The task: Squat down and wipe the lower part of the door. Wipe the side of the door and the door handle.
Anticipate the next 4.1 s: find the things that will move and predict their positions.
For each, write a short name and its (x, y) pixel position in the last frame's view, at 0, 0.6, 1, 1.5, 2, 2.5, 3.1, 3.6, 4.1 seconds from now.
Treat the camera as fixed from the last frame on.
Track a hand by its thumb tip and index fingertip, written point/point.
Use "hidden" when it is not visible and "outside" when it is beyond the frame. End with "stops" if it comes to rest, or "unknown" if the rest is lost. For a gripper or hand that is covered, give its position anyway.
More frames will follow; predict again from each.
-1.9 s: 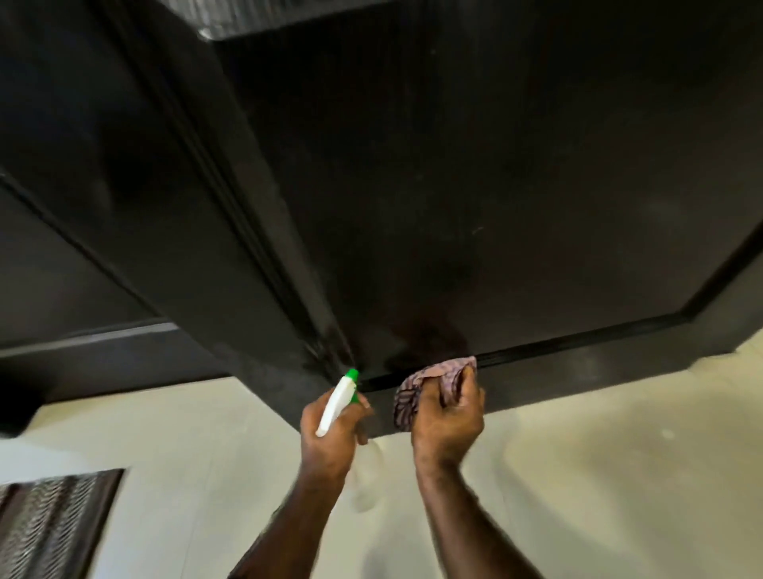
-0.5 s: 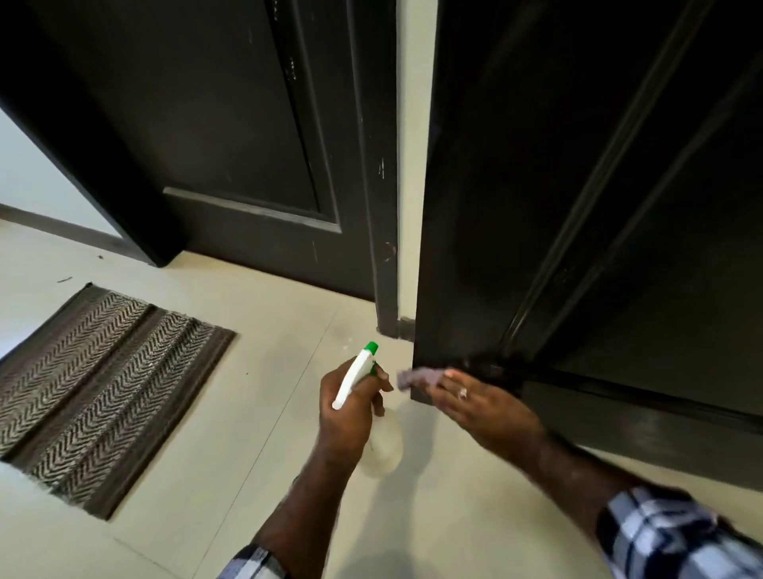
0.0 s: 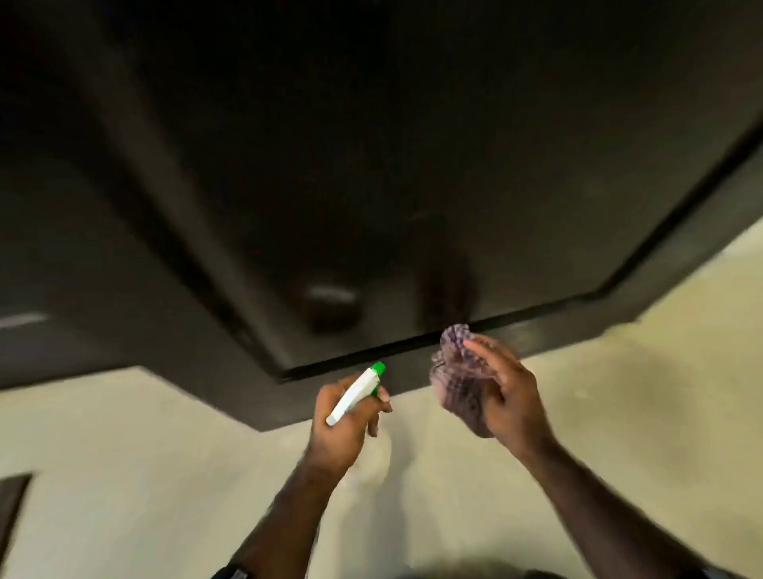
white spray bottle with green nozzle: (366, 432) (687, 198) outside hidden hidden hidden hidden hidden hidden
purple checked cloth: (460, 377) (713, 227) outside outside hidden hidden hidden hidden hidden
left hand: (378, 401)/(387, 402) (741, 146)/(735, 171) outside unknown
right hand: (483, 382)/(460, 343) outside/(688, 188) outside unknown

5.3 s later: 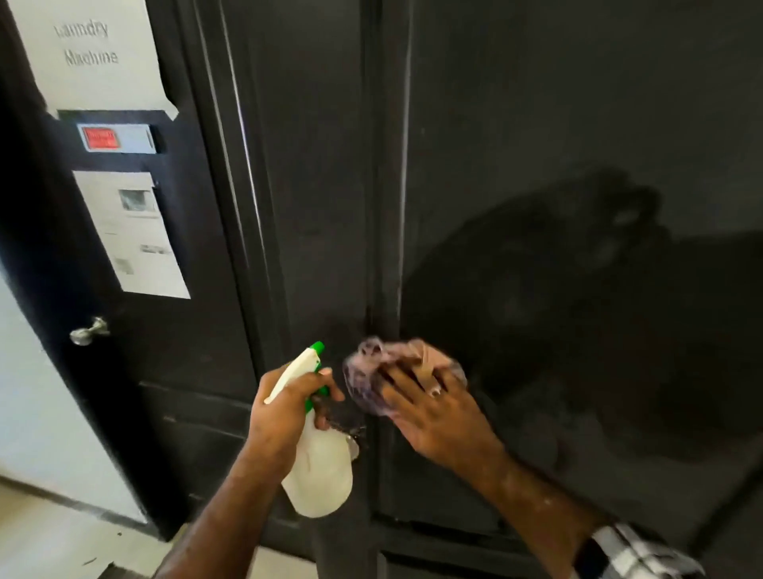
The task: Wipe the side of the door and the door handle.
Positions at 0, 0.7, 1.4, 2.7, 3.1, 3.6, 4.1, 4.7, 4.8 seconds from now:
white spray bottle with green nozzle: (312, 436) (256, 431) (212, 402) (173, 548) (168, 511) (216, 481) (221, 455) (224, 463) (229, 464)
purple checked cloth: (393, 370) (373, 390) (336, 290) outside (251, 535) (241, 530) (327, 460) (309, 479) (328, 486)
dark panelled door with silver knob: (525, 263) (525, 263) (525, 263) (525, 263) (525, 263) (525, 263) (543, 407) (538, 392) (547, 398)
left hand: (326, 375)/(308, 361) (273, 376)/(259, 362) (231, 359)/(221, 345) (215, 537)/(210, 545) (204, 530)/(194, 532) (219, 496)/(232, 494) (264, 442)/(257, 459) (271, 442)/(264, 458) (281, 444)/(268, 460)
right hand: (397, 409)/(380, 373) (374, 417)/(352, 387) (329, 296)/(321, 274) outside (284, 535)/(273, 505) (277, 534)/(274, 503) (317, 452)/(349, 452) (331, 442)/(356, 449) (362, 449)/(356, 460)

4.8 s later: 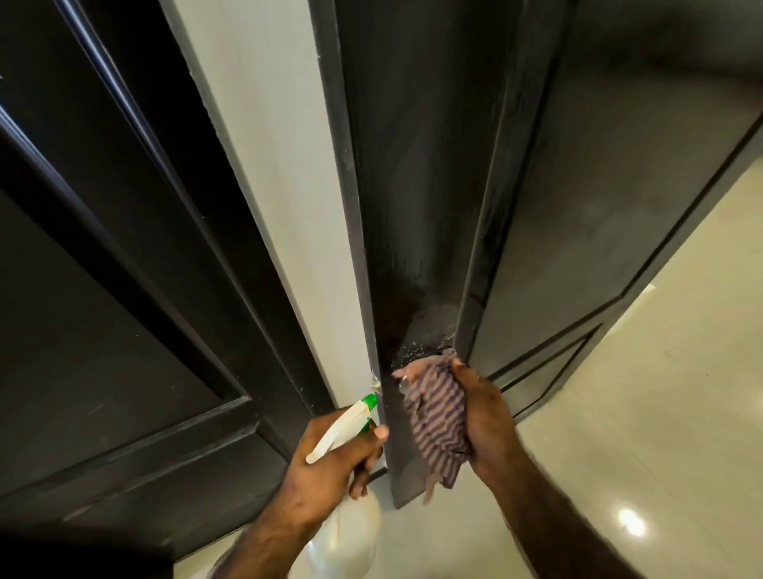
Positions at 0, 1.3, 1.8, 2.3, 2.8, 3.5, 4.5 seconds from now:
white spray bottle with green nozzle: (345, 497) (334, 452) (343, 472) (335, 475) (328, 475) (317, 451) (299, 430)
purple checked cloth: (435, 418) (427, 421) (436, 410) (432, 387) (436, 421) (441, 366) (429, 310)
dark panelled door with silver knob: (525, 215) (540, 200) (540, 208) (538, 200) (543, 194) (530, 196) (529, 195)
left hand: (391, 423)/(383, 449) (387, 406)/(380, 416) (402, 431)/(392, 439) (374, 424)/(369, 430) (378, 422)/(367, 433) (358, 400)/(353, 406) (335, 381)/(330, 395)
right hand: (452, 359)/(436, 374) (453, 355)/(439, 363) (425, 374)/(435, 367) (397, 406)/(429, 373) (413, 401)/(438, 371) (459, 332)/(476, 321) (409, 295)/(482, 276)

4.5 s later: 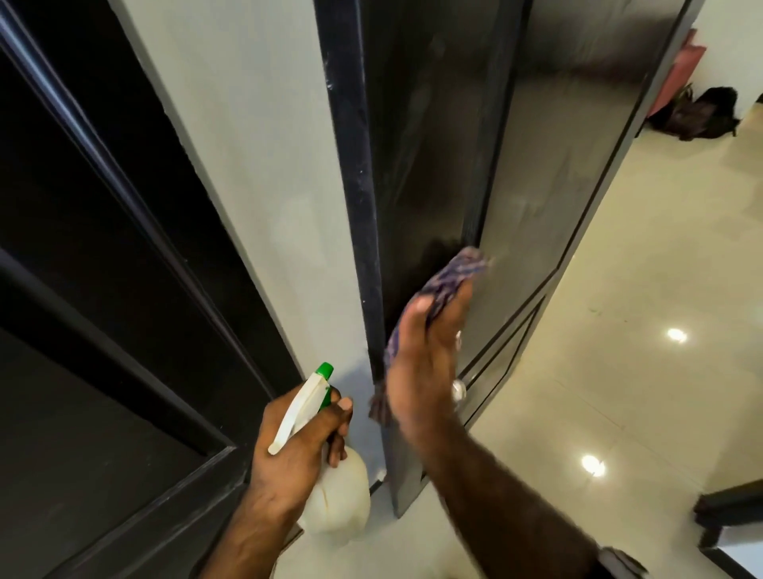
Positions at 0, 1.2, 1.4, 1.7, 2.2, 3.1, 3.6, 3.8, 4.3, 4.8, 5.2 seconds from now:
white spray bottle with green nozzle: (325, 460) (301, 465) (305, 469) (296, 454) (303, 445) (327, 429) (323, 429) (333, 431) (338, 446) (302, 455) (316, 462)
purple checked cloth: (429, 310) (452, 313) (396, 394) (387, 418) (407, 414) (454, 341) (444, 363) (424, 399) (407, 488) (515, 356) (452, 429)
dark panelled door with silver knob: (501, 191) (470, 248) (468, 273) (460, 280) (460, 280) (469, 261) (464, 230) (471, 236) (472, 242) (484, 237) (489, 234)
left hand: (351, 400)/(348, 416) (339, 413)/(336, 426) (352, 419)/(341, 439) (332, 410)/(322, 425) (336, 403)/(329, 417) (352, 391)/(345, 403) (353, 381)/(342, 399) (355, 385)/(350, 398) (359, 390)/(354, 406) (317, 393)/(318, 401) (333, 399)/(332, 405)
right hand: (412, 300)/(468, 270) (410, 322)/(458, 306) (362, 418)/(387, 388) (360, 440)/(375, 421) (379, 405)/(398, 387) (442, 339)/(424, 349) (467, 345)/(445, 350) (433, 357)/(420, 363) (469, 363)/(428, 375) (451, 360)/(450, 343) (455, 391)/(445, 358)

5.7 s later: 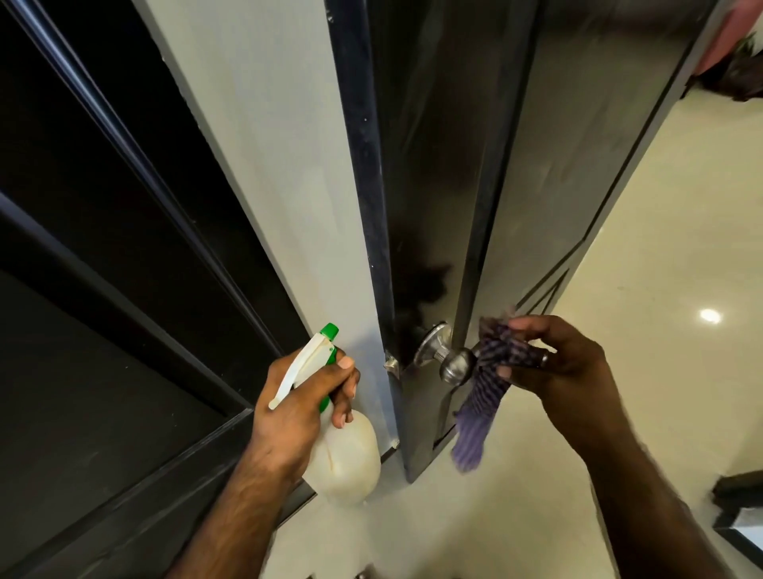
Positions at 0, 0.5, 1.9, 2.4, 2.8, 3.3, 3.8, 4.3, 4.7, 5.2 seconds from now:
white spray bottle with green nozzle: (333, 424) (324, 429) (312, 418) (348, 420) (381, 455) (384, 464) (377, 454) (369, 464) (356, 467) (341, 465)
purple checked cloth: (490, 380) (440, 359) (463, 403) (468, 398) (468, 407) (469, 387) (461, 375) (432, 371) (431, 395) (470, 388)
dark panelled door with silver knob: (513, 191) (524, 180) (541, 184) (554, 185) (548, 188) stops
left hand: (349, 363)/(349, 368) (327, 365)/(328, 371) (314, 353)/(314, 355) (354, 356)/(352, 361) (410, 389)/(392, 395) (420, 397)/(419, 413) (405, 390)/(405, 399) (396, 393)/(387, 384) (378, 391)/(351, 379) (367, 392)/(343, 378)
right hand: (500, 369)/(507, 337) (444, 402)/(420, 390) (493, 384)/(487, 364) (471, 384)/(464, 353) (464, 378)/(460, 350) (468, 376)/(460, 341) (462, 383)/(458, 339) (452, 422)/(422, 385) (459, 336)/(432, 342) (475, 367)/(459, 345)

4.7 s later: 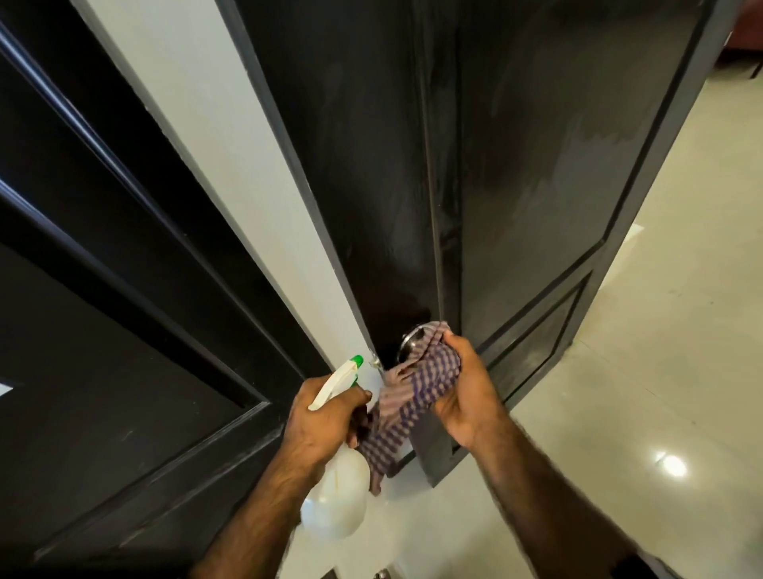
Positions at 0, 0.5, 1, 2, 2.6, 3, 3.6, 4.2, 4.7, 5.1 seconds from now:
white spray bottle with green nozzle: (335, 454) (322, 451) (320, 447) (323, 455) (299, 477) (262, 466) (253, 454) (425, 488) (648, 529) (731, 484)
purple checked cloth: (412, 392) (456, 387) (412, 374) (428, 349) (417, 385) (431, 385) (462, 423) outside outside outside
dark panelled door with silver knob: (489, 191) (489, 191) (489, 191) (489, 191) (507, 177) (493, 175) (518, 179) outside outside outside
left hand: (359, 385)/(337, 373) (348, 385)/(329, 373) (344, 381)/(326, 369) (349, 383)/(326, 371) (321, 403)/(298, 388) (288, 394)/(280, 389) (297, 401)/(293, 404) (491, 448)/(488, 445) (761, 509)/(729, 496) outside
right hand: (441, 336)/(415, 341) (461, 367)/(446, 345) (394, 397)/(407, 354) (413, 388)/(405, 349) (443, 330)/(409, 344) (442, 371)/(441, 340) (479, 414)/(486, 375) outside outside outside

